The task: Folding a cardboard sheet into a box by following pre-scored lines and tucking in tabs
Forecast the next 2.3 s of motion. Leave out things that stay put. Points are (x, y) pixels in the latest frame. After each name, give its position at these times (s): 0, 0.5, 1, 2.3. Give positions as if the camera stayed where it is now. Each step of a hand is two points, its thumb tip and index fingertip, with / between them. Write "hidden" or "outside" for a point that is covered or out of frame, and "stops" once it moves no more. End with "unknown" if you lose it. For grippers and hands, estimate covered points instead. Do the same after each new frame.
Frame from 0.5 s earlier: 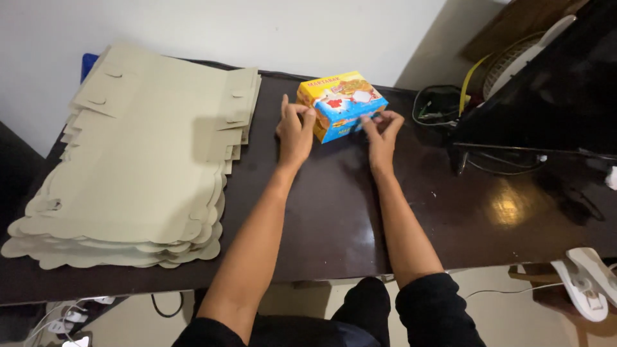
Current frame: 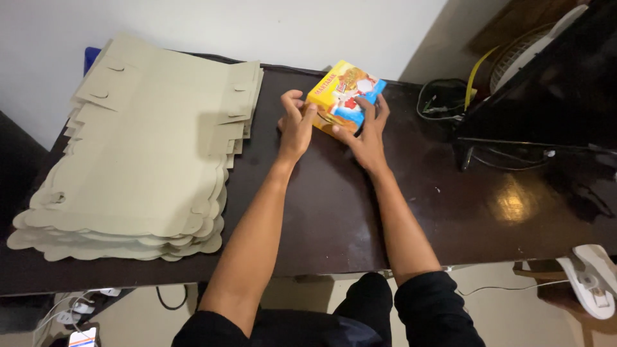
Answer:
yellow and blue printed box: (345, 97) (348, 92) (350, 92) (358, 95)
left hand: (313, 105)/(300, 96) (332, 117)/(320, 96) (252, 187)/(238, 171) (176, 202)/(165, 217)
right hand: (329, 130)/(356, 99) (353, 121)/(366, 107) (334, 141)/(326, 119) (316, 140)/(308, 130)

